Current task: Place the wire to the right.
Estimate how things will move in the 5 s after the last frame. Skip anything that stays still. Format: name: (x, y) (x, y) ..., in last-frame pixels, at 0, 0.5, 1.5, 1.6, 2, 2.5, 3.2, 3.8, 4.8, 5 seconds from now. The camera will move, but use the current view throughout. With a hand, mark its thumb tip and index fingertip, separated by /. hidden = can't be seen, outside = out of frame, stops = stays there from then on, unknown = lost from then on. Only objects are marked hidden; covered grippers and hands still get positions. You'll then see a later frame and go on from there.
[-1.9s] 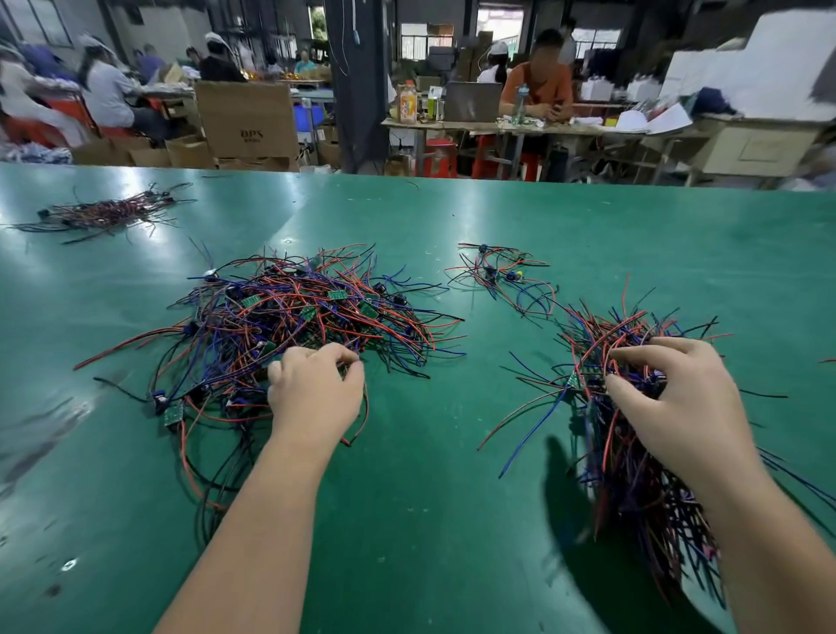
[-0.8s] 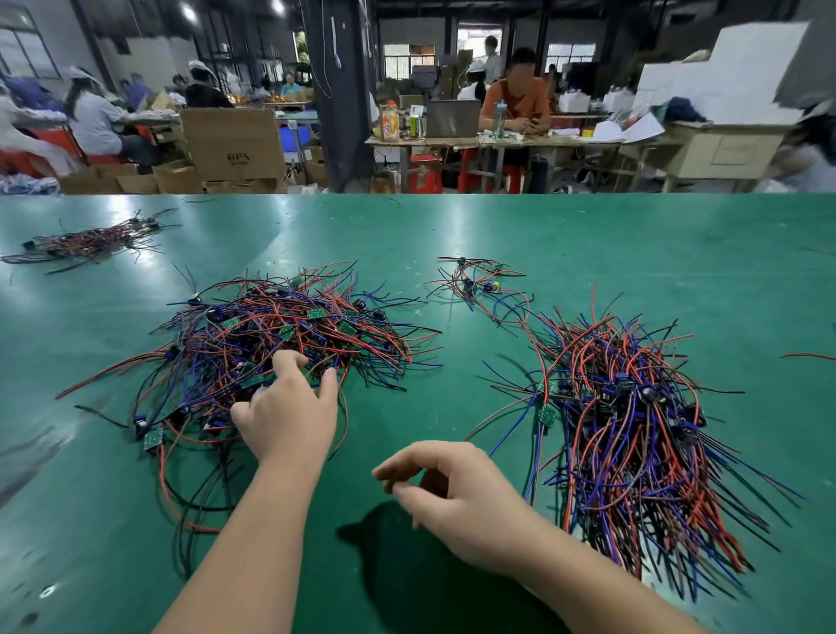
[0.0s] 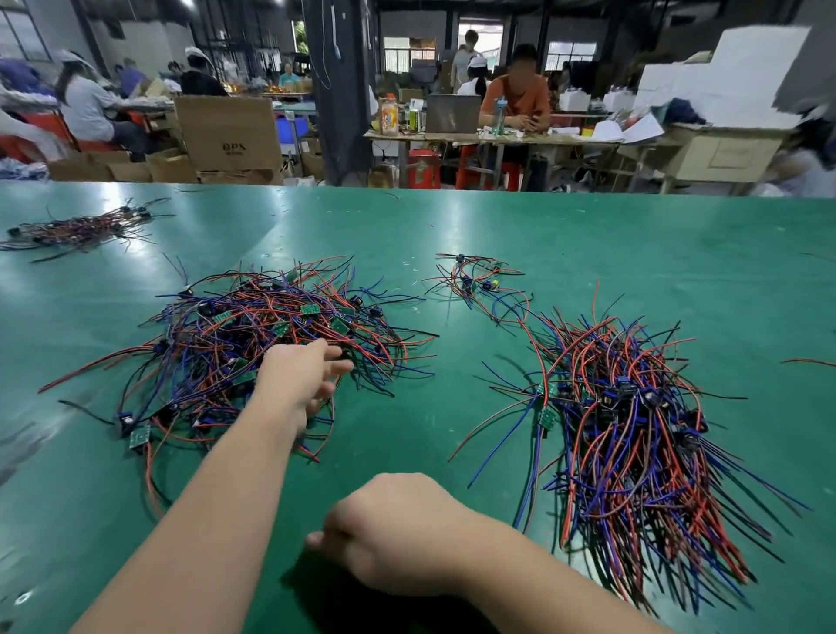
small circuit board with colored wires: hidden (360, 334) (414, 370) (420, 372) (483, 436) (503, 452) (499, 498) (460, 389) (489, 438) (496, 460)
left hand: (318, 344)/(338, 354) (353, 326)/(368, 341) (438, 360)/(461, 375) (447, 366)/(463, 392) (514, 444)/(503, 475) (511, 469)/(517, 458) (504, 489)/(515, 469) (473, 421)/(440, 401) (493, 431)/(482, 415) (503, 457)/(504, 441)
right hand: (302, 521)/(340, 537) (364, 493)/(344, 490) (449, 410)/(447, 419) (465, 384)/(460, 411) (475, 420)/(464, 419) (527, 374)/(529, 374) (555, 368)/(552, 365) (502, 407)/(490, 385) (483, 406)/(488, 409) (506, 397)/(505, 395)

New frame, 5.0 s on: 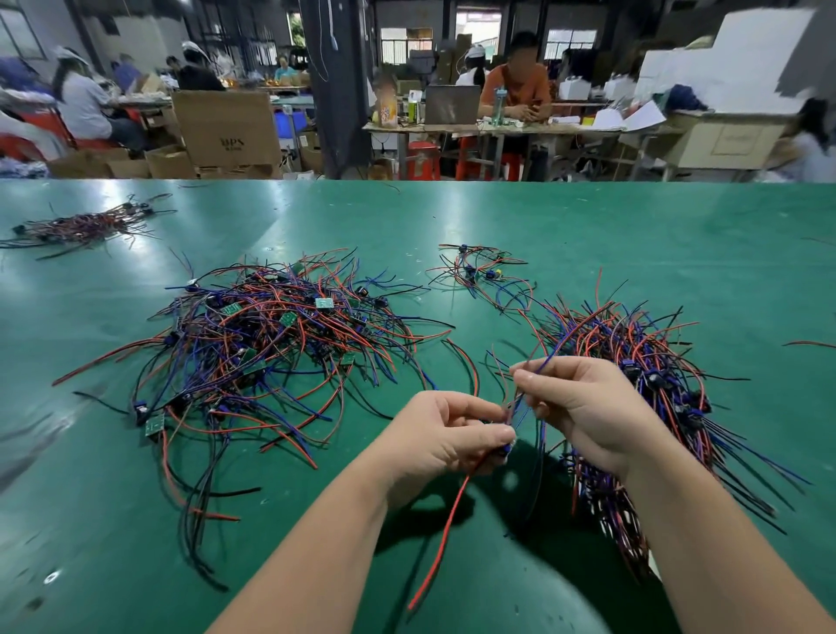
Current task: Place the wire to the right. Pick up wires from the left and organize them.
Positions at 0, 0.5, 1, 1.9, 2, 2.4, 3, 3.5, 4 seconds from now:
small circuit board with colored wires: (503, 442) (494, 465) (478, 390) (547, 376) (547, 376) (547, 376) (547, 376) hidden hidden
small circuit board with colored wires: hidden hidden hidden hidden (346, 351) (529, 332) (552, 322) (451, 291) (451, 291)
left hand: (511, 438)/(512, 423) (506, 449)/(530, 447) (482, 389)/(461, 387) (348, 373)/(354, 360) (349, 355)/(337, 334) (468, 393)/(495, 357) (445, 386)/(463, 368) (374, 362)/(388, 352) (375, 362)/(389, 353)
right hand: (513, 380)/(512, 379) (577, 333)/(578, 334) (521, 357)/(529, 344) (591, 343)/(582, 333) (572, 344)/(563, 337) (538, 327)/(492, 329) (576, 312)/(555, 301) (494, 304)/(497, 283) (456, 415)/(467, 374)

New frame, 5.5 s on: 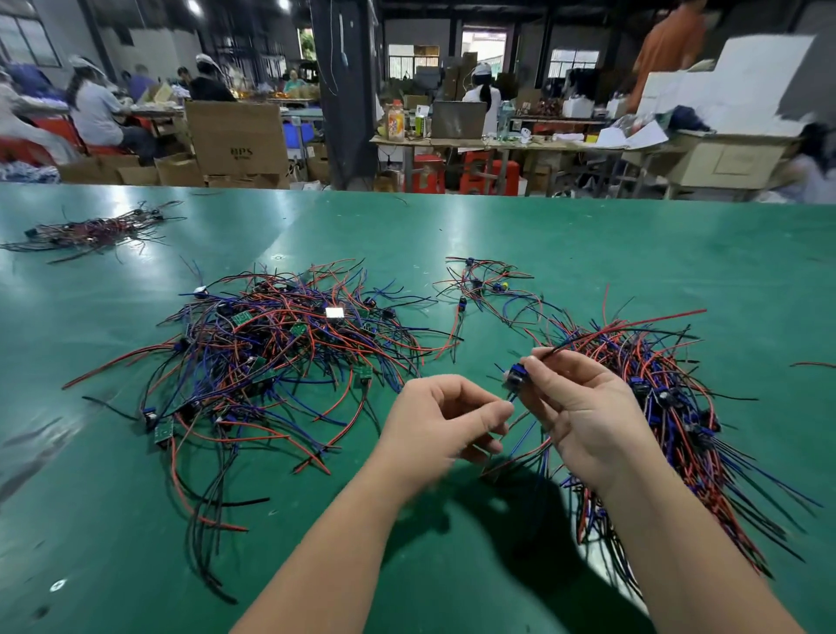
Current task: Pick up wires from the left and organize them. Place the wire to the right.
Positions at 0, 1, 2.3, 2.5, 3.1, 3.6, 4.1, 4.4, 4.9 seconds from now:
small circuit board with colored wires: (517, 378) (498, 428) (513, 447) (507, 456) (555, 393) (559, 391) (559, 391) hidden hidden
small circuit board with colored wires: hidden hidden hidden hidden hidden (256, 369) (410, 337) (487, 359) (488, 378)
left hand: (506, 409)/(502, 416) (509, 417)/(516, 406) (527, 458)/(520, 433) (525, 472)/(520, 447) (509, 414)/(479, 395) (296, 385)/(293, 377) (414, 338)/(406, 263) (528, 411)/(528, 319) (442, 368)/(429, 327)
right hand: (526, 369)/(527, 358) (604, 336)/(579, 341) (542, 368)/(546, 365) (625, 328)/(630, 330) (553, 346)/(561, 351) (587, 369)/(586, 352) (454, 414)/(457, 358) (484, 384)/(487, 349) (501, 373)/(501, 364)

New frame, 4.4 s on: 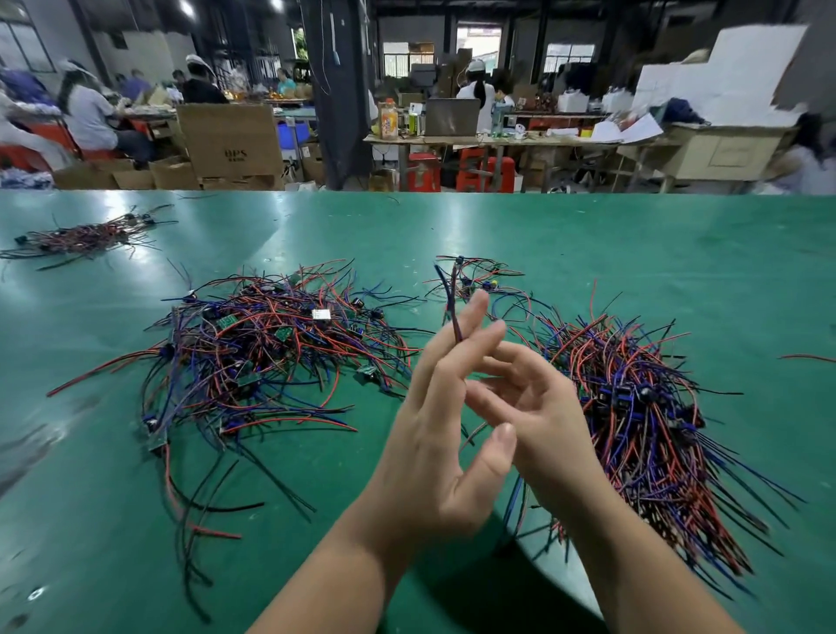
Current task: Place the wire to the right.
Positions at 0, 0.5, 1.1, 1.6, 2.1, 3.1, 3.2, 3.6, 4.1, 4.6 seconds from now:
small circuit board with colored wires: (460, 359) (466, 378) (480, 383) (487, 413) (497, 470) (506, 363) (509, 360) (480, 402) (511, 461) (453, 400)
left hand: (500, 412)/(497, 319) (418, 369)/(404, 328) (481, 395)/(485, 399) (496, 427)/(492, 429) (506, 476)/(524, 474) (497, 414)/(497, 387) (484, 388)/(487, 375) (491, 425)/(480, 400) (512, 462)/(501, 448) (456, 388)/(445, 390)
right hand: (459, 385)/(463, 349) (477, 373)/(476, 364) (485, 379)/(481, 362) (477, 393)/(481, 399) (568, 334)/(578, 347) (508, 358)/(496, 356) (517, 359)/(506, 352) (484, 391)/(478, 392) (545, 353)/(534, 353) (482, 385)/(490, 352)

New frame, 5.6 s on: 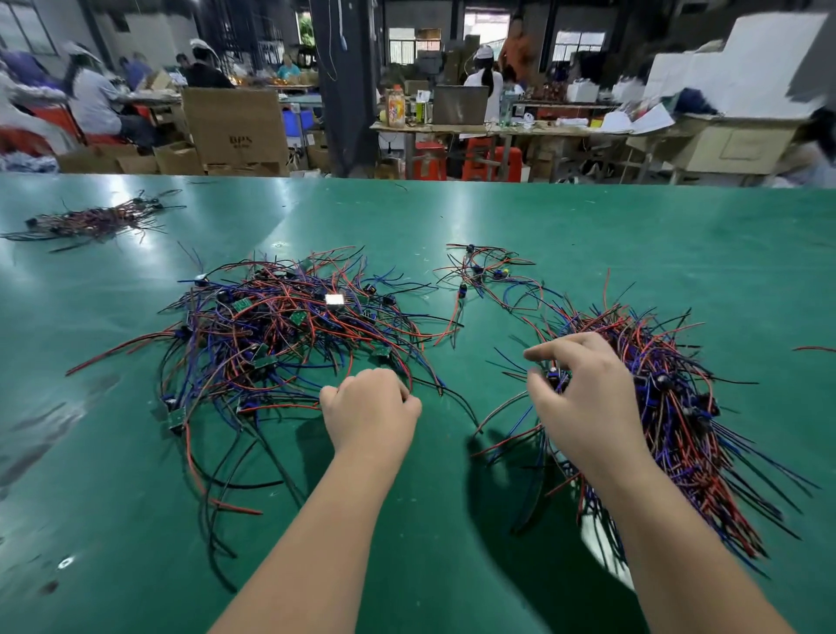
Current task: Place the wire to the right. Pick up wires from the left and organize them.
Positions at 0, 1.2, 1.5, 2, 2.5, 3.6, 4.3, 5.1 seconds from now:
small circuit board with colored wires: (381, 365) (498, 373) (496, 373) (489, 274) hidden hidden hidden hidden
bundle of aligned red and blue wires: (653, 425) (653, 425) (653, 425) (653, 425) (653, 425) (622, 416) (680, 409) (680, 409)
loose black wire: (453, 396) (453, 396) (453, 396) (453, 396) (437, 403) hidden hidden hidden
left hand: (405, 387)/(401, 401) (500, 395)/(493, 373) (491, 381)/(488, 376) (392, 360)/(407, 351) (355, 361)/(371, 339) (354, 364)/(367, 342) (354, 362)/(367, 341) (384, 327)/(392, 314)
right hand: (531, 368)/(524, 354) (498, 384)/(481, 362) (505, 369)/(490, 355) (504, 319)/(545, 281) (461, 409)/(467, 416) (523, 384)/(516, 376) (385, 342)/(390, 306) (456, 400)/(451, 400)

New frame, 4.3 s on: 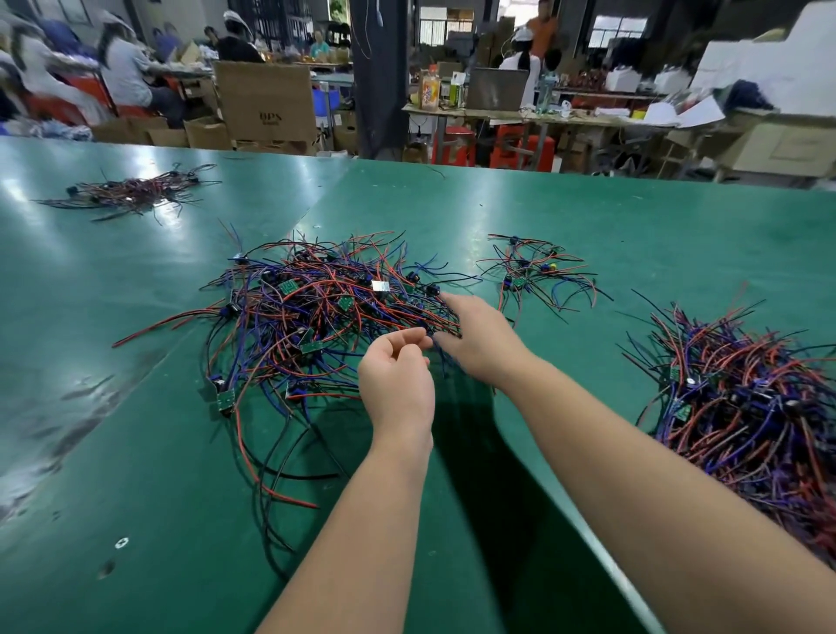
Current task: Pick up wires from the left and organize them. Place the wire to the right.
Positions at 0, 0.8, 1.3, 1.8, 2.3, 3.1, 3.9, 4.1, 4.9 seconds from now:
small circuit board with colored wires: (438, 327) (459, 314) (541, 364) (597, 361) (583, 374) (561, 411) (576, 404) (590, 439) (586, 384)
small circuit board with colored wires: hidden (445, 307) (526, 352) (444, 334) (447, 335) stops
left hand: (408, 354)/(424, 333) (444, 319)/(452, 305) (541, 371)/(535, 343) (423, 334)/(438, 324) (490, 336)/(511, 347) (550, 411)/(549, 378) (575, 411)/(577, 405) (591, 441)/(596, 439) (608, 412)/(584, 385)
right hand: (435, 333)/(439, 296) (524, 403)/(521, 403) (565, 368)/(546, 338) (601, 361)/(599, 332) (584, 374)/(585, 342) (548, 404)/(545, 383) (592, 371)/(596, 376) (672, 336)/(682, 343) (596, 366)/(591, 364)

